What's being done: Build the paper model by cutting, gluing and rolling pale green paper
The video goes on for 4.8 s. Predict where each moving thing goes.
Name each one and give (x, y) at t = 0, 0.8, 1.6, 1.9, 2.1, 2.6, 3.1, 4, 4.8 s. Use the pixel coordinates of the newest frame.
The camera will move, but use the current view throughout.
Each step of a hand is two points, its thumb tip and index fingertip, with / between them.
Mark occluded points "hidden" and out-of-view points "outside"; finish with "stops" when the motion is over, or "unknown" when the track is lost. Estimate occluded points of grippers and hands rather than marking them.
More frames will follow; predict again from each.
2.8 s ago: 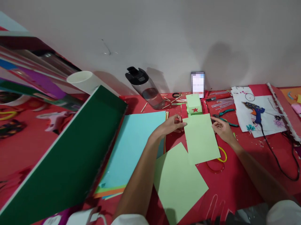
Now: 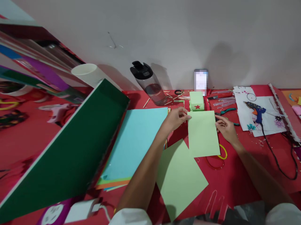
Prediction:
pale green paper sheet: (204, 133) (203, 134) (204, 133) (205, 133) (205, 134) (206, 134) (208, 133) (210, 129) (206, 123)
left hand: (192, 117)/(186, 115) (191, 116)/(187, 116) (189, 116)/(186, 117) (185, 123)/(182, 124) (189, 121)/(186, 121) (186, 125)/(182, 126) (183, 139)/(177, 141) (198, 136)/(197, 136) (191, 122)/(192, 117)
right hand: (215, 123)/(214, 116) (215, 124)/(214, 118) (215, 123)/(215, 118) (216, 122)/(215, 118) (216, 123)/(215, 120) (217, 121)/(215, 119) (219, 120)/(218, 118) (222, 119)/(221, 116) (220, 120)/(221, 117)

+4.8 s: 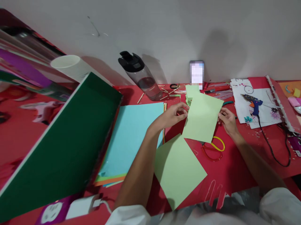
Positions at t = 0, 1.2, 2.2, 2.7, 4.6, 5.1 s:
pale green paper sheet: (203, 117) (205, 109) (198, 120) (198, 106) (187, 92) (186, 86)
scissors with yellow and red handles: (207, 144) (207, 144) (207, 144) (207, 144) (209, 139) (212, 124)
left hand: (188, 116)/(188, 111) (185, 112)/(187, 101) (189, 119)/(194, 105) (187, 103)/(190, 101) (182, 103)/(182, 99) (184, 102)/(182, 94)
right hand: (218, 114)/(218, 111) (219, 114)/(221, 110) (213, 117)/(215, 122) (225, 121)/(212, 118) (214, 146)/(208, 140) (210, 135)/(206, 120)

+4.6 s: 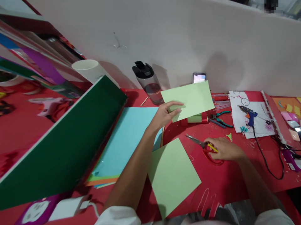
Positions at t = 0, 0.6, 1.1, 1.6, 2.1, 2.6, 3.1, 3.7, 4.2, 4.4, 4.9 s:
pale green paper sheet: (189, 100) (189, 95) (197, 102) (198, 103) stops
scissors with yellow and red handles: (206, 146) (209, 131) stops
left hand: (183, 109)/(184, 106) (185, 109)/(184, 102) (192, 114)/(191, 107) (193, 115)/(193, 108) stops
right hand: (210, 154)/(205, 147) (207, 141)/(204, 127) (206, 139)/(202, 131) (206, 138)/(203, 130) stops

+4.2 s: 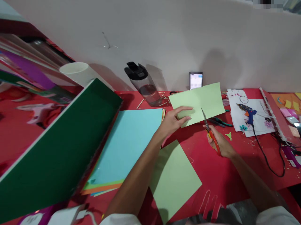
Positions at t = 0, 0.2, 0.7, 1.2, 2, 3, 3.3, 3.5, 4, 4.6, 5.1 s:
pale green paper sheet: (198, 104) (197, 104) (197, 103) (199, 105) (203, 109) (201, 112) (199, 113) (202, 114) (199, 114) (200, 115) (200, 117)
left hand: (193, 117)/(192, 110) (192, 116)/(192, 110) (192, 116)/(192, 109) (194, 118)/(194, 110) (198, 121)/(198, 114) (199, 123)/(200, 115) (200, 124)/(202, 116) (201, 124)/(202, 117) (202, 124)/(202, 116) (202, 126)/(203, 118) (203, 127)/(204, 120)

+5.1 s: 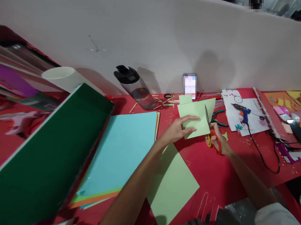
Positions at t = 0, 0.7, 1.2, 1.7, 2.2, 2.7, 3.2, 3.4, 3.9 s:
pale green paper sheet: (195, 119) (196, 120) (195, 120) (198, 124) (198, 124) (197, 124) (200, 127) (200, 127) (194, 134)
left hand: (198, 129)/(199, 121) (199, 130)/(201, 122) (199, 130)/(201, 122) (201, 133)/(203, 126) (201, 134)/(204, 126) (201, 134)/(203, 127) (201, 137)/(205, 129) (201, 137)/(205, 130) (195, 143)/(199, 139)
right hand: (210, 136)/(208, 132) (209, 131)/(211, 130) (208, 131)/(212, 130) (213, 134)/(211, 130) (210, 130)/(212, 129) (209, 129)/(213, 129) (215, 129)/(212, 129) stops

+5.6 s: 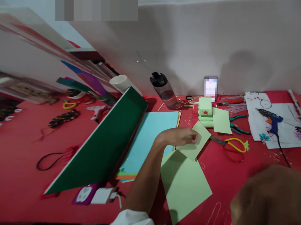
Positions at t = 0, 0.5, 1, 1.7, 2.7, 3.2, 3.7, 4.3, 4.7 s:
pale green paper sheet: (195, 141) (199, 140) (202, 139) (208, 133) (212, 141) (213, 142) (214, 132) (210, 127) (208, 130)
smaller pale green paper piece: (222, 121) (224, 122) (223, 125) (224, 136) (227, 148) (226, 144) (227, 135) (218, 127) (216, 130)
left hand: (195, 142)/(195, 146) (197, 144)/(196, 145) (200, 143)/(203, 141) (208, 139)/(211, 133) (211, 147)/(212, 147) (213, 149)/(209, 141) (207, 129)/(210, 123) (201, 123)/(203, 122) (201, 125)/(203, 125)

